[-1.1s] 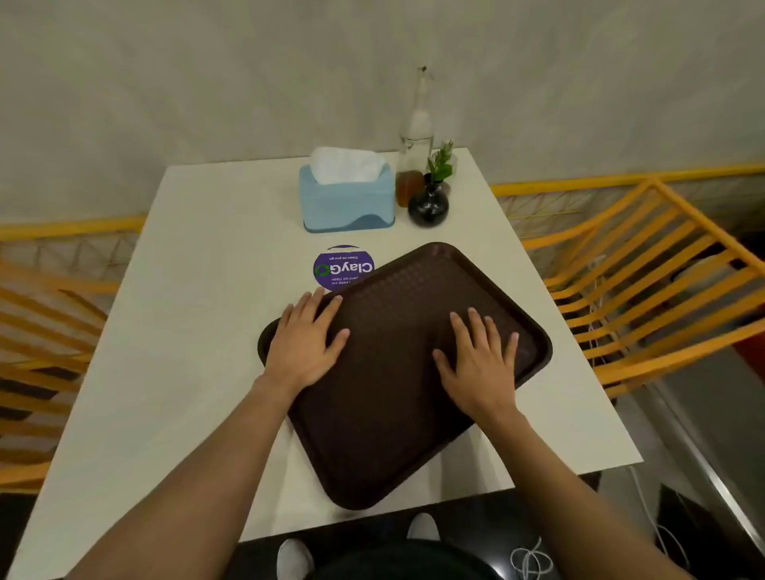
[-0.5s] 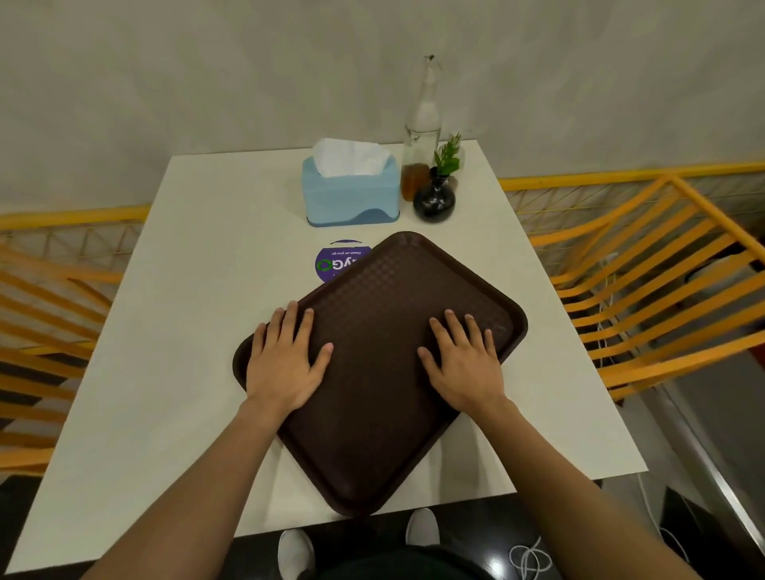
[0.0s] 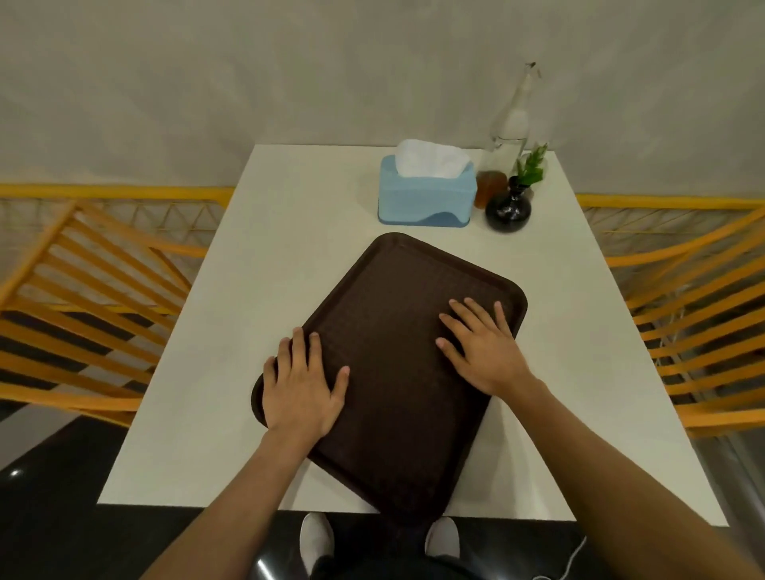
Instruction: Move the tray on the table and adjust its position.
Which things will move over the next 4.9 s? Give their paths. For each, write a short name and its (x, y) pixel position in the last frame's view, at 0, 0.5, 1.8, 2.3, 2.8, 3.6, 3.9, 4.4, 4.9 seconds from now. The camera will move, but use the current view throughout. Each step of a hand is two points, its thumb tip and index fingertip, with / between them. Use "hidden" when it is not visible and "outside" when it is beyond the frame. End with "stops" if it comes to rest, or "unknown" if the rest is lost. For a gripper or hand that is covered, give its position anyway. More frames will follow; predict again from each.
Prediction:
dark brown tray: (392, 365) (394, 365) (305, 337) (300, 330) (296, 324) (300, 327) (300, 328) (292, 313) (292, 313)
left hand: (344, 364)/(312, 333) (335, 334)/(329, 293) (203, 341)/(200, 310) (205, 327)/(194, 298) (199, 323)/(187, 291) (204, 327)/(192, 294) (206, 328)/(194, 295) (196, 304)/(180, 275) (383, 204)/(353, 171)
right hand: (442, 337)/(443, 312) (462, 370)/(503, 349) (361, 302)/(382, 274) (361, 329)/(375, 308) (356, 330)/(371, 305) (357, 333)/(376, 306) (358, 334)/(375, 306) (362, 316)/(390, 292) (452, 202)/(473, 177)

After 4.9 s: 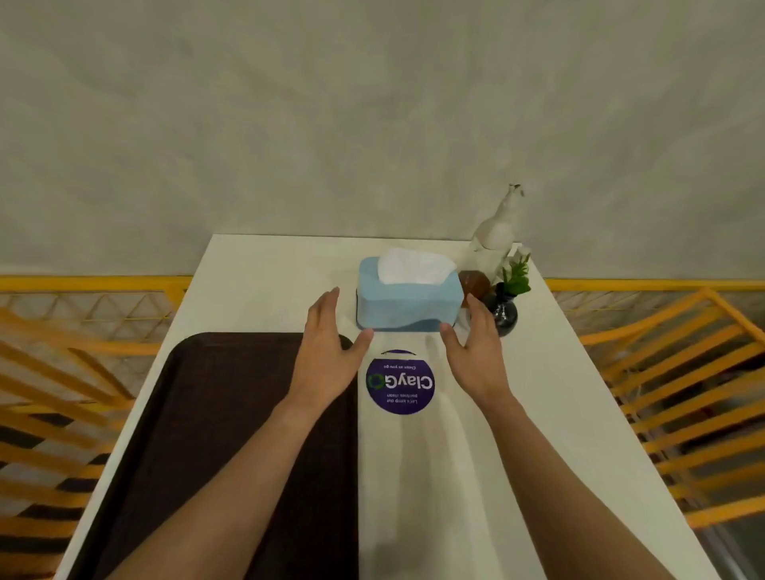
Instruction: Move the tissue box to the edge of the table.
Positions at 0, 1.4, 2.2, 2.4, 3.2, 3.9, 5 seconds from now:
light blue tissue box: (409, 293) (339, 280) (231, 271) (230, 280) (242, 235) (248, 232) (249, 232)
left hand: (371, 330)/(334, 289) (322, 298)/(297, 270) (201, 290)/(171, 257) (201, 298)/(174, 264) (214, 247)/(190, 222) (214, 259)/(184, 215) (217, 265)/(184, 233)
right hand: (444, 321)/(464, 294) (363, 298)/(385, 280) (251, 286)/(288, 263) (247, 297)/(284, 262) (266, 250)/(285, 224) (268, 253)/(288, 239) (267, 256)/(290, 235)

